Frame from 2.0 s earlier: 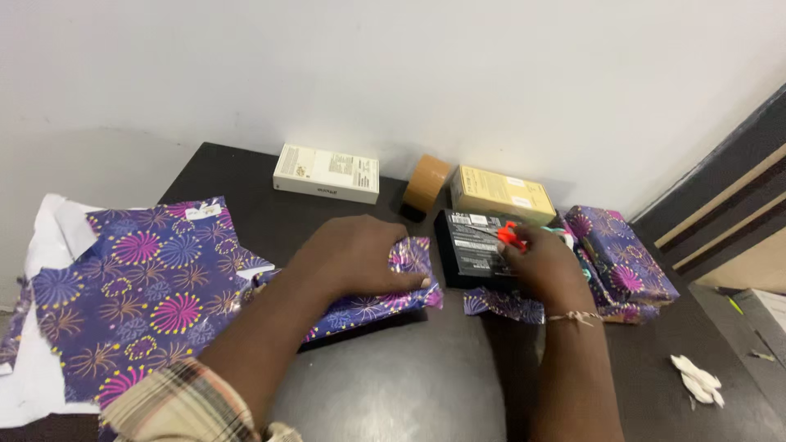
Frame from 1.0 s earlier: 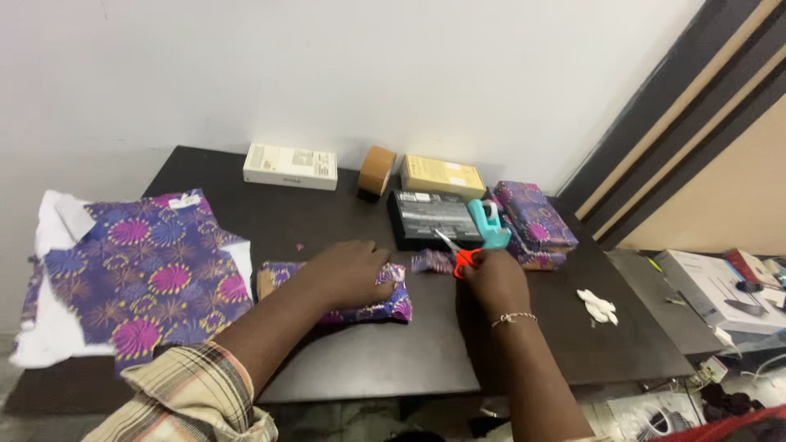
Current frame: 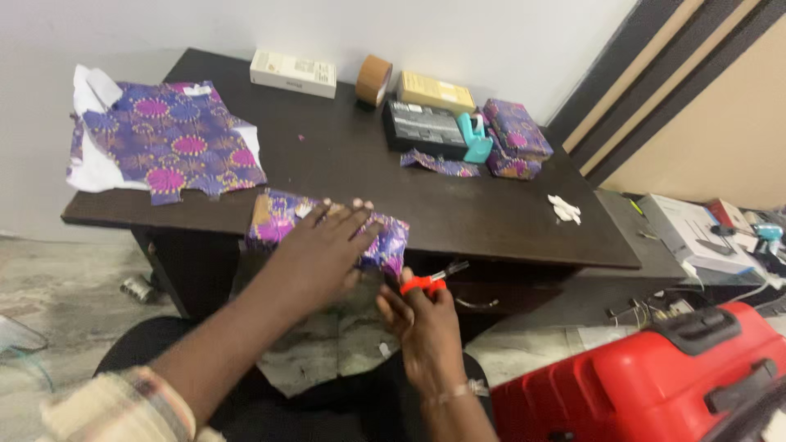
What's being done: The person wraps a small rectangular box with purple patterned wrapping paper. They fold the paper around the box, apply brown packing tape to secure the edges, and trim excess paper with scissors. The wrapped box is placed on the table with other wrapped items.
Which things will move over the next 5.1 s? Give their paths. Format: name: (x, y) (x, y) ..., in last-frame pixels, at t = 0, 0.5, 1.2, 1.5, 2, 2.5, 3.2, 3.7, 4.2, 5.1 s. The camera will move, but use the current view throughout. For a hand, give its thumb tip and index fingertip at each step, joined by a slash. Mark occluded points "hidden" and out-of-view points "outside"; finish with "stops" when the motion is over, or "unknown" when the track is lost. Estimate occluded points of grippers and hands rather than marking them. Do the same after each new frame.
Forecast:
small red-handled scissors: (434, 279) (430, 276) (400, 304) (386, 307) (389, 297) (390, 297) (392, 293) (396, 282) (392, 291) (393, 284)
left hand: (353, 277)/(376, 224) (367, 284)/(378, 233) (373, 275)/(389, 227) (379, 261)/(398, 217) (382, 270)/(390, 230) (384, 270)/(395, 229) stops
right hand: (410, 278)/(413, 279) (407, 273)/(410, 277) (391, 298)/(368, 328) (376, 304)/(355, 338) (381, 292)/(364, 326) (380, 297)/(378, 330) (384, 291)/(377, 328) (390, 276)/(382, 316) (385, 291)/(385, 327) (384, 282)/(383, 319)

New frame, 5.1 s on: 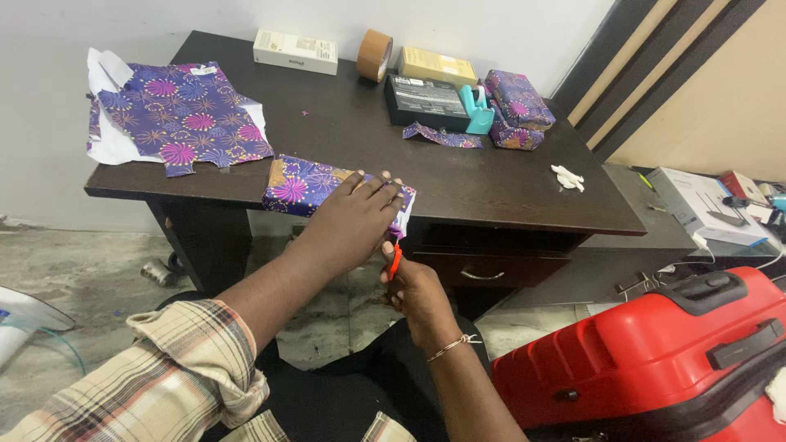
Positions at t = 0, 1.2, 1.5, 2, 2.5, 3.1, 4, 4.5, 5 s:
small red-handled scissors: (397, 249) (396, 248) (397, 247) (399, 246) (395, 245) (400, 240) (401, 234) (400, 235) (406, 232)
left hand: (385, 234)/(401, 195) (387, 241)/(398, 201) (388, 241)/(399, 203) (387, 247)/(397, 207) (381, 248)/(396, 208) (379, 244)/(398, 210) (380, 256)/(388, 223) (380, 252)/(394, 220) (375, 247)/(393, 221)
right hand: (388, 246)/(387, 284) (387, 243)/(385, 283) (391, 241)/(387, 281) (392, 239)/(382, 280) (386, 244)/(386, 282) (394, 232)/(386, 275) (397, 225)/(384, 268) (395, 233)/(389, 269) (402, 228)/(393, 264)

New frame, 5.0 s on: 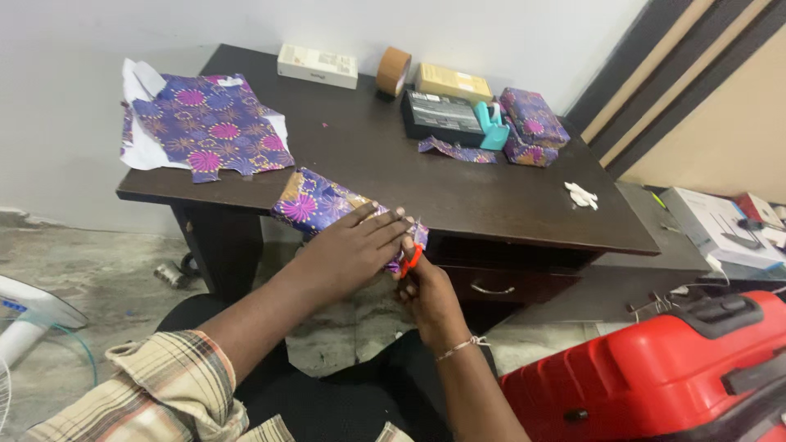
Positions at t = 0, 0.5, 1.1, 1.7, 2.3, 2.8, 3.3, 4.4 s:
purple patterned partly wrapped box: (349, 219) (328, 200) (338, 183) (338, 183) (337, 189) (343, 186) (351, 245) (386, 171)
small red-handled scissors: (416, 248) (422, 265) (431, 253) (428, 184) (457, 189) (456, 167) stops
left hand: (385, 261)/(403, 236) (379, 249)/(392, 206) (412, 246)/(410, 235) (410, 209)/(417, 194) (380, 245)/(383, 189) (379, 183)/(373, 157) (384, 206)/(369, 200) (397, 195)/(401, 146)
right hand: (412, 243)/(402, 279) (420, 255)/(387, 286) (411, 260)/(409, 284) (411, 208)/(406, 218) (464, 200)/(474, 205) (438, 237)/(443, 227) (393, 236)/(371, 252) (362, 195)/(388, 166)

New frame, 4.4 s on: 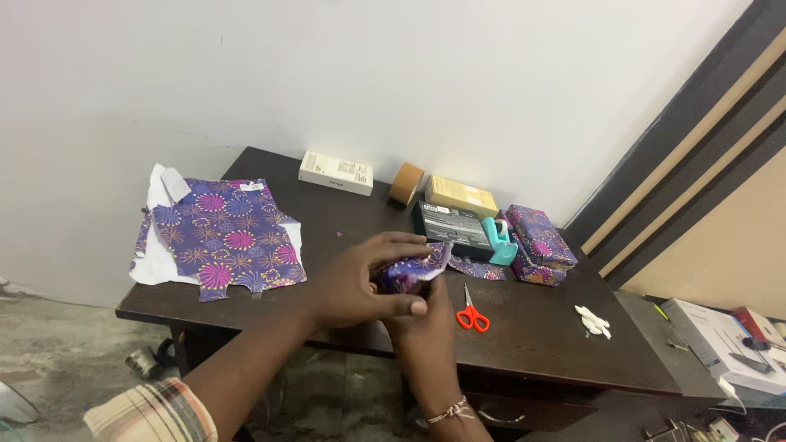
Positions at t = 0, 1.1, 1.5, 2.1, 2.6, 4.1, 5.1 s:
purple patterned partly wrapped box: (405, 280) (385, 259) (388, 263) (393, 264) (392, 258) (394, 255) (393, 262)
left hand: (416, 312)/(422, 255) (388, 251)/(377, 230) (386, 245)/(383, 233) (393, 234)/(391, 226) (391, 221)/(385, 220) (405, 220)/(388, 225) (395, 216)/(395, 211)
right hand: (378, 301)/(407, 270) (413, 259)/(420, 245) (417, 261)/(441, 237) (439, 240)/(447, 226) (441, 228)/(447, 211) (445, 223)/(446, 209) (441, 230)/(453, 219)

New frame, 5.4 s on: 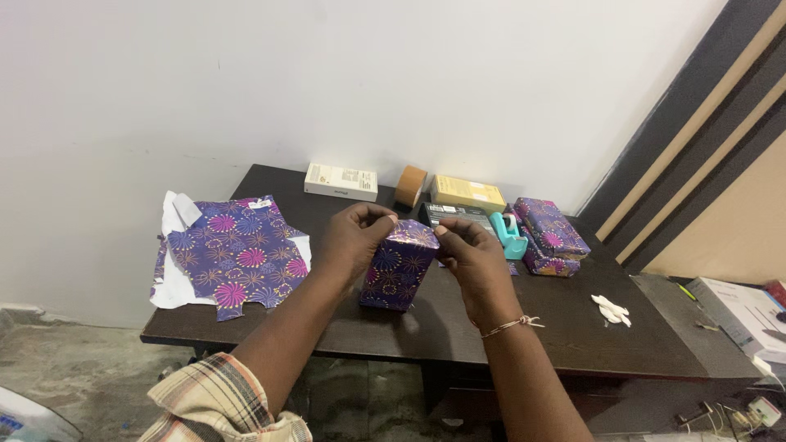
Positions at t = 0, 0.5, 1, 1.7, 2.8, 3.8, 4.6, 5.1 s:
left hand: (393, 222)/(393, 222) (403, 221)/(402, 212) (393, 233)/(390, 225) (401, 210)/(385, 224) (386, 223)/(391, 228) (408, 227)/(385, 236) (407, 233)/(404, 225) (422, 232)/(394, 227)
right hand: (440, 230)/(439, 223) (436, 230)/(435, 226) (424, 242)/(433, 237) (427, 233)/(437, 230) (430, 227)/(424, 230) (429, 231)/(425, 232) (435, 228)/(430, 230) (435, 225)/(432, 228)

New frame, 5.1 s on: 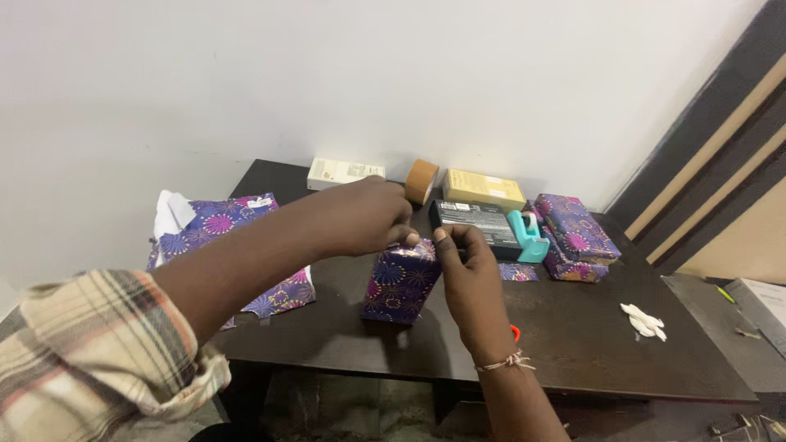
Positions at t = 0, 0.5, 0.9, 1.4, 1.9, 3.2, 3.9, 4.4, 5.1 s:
purple patterned partly wrapped box: (400, 281) (408, 275) (406, 275) (401, 278) (407, 273) (413, 300) (424, 304) (439, 302) (438, 303)
left hand: (423, 242)/(393, 235) (398, 237)/(381, 238) (410, 222)/(394, 233) (398, 235)/(391, 232) (396, 254)/(387, 236) (419, 251)/(414, 243) (429, 268)/(432, 247) (428, 283)/(434, 264) (435, 276)/(435, 264)
right hand: (439, 233)/(436, 236) (460, 234)/(444, 241) (458, 235)/(443, 241) (444, 238)/(439, 241) (374, 288)/(380, 280) (429, 287)/(428, 245) (449, 263)/(440, 242) (482, 276)/(476, 259) (481, 283)/(464, 261)

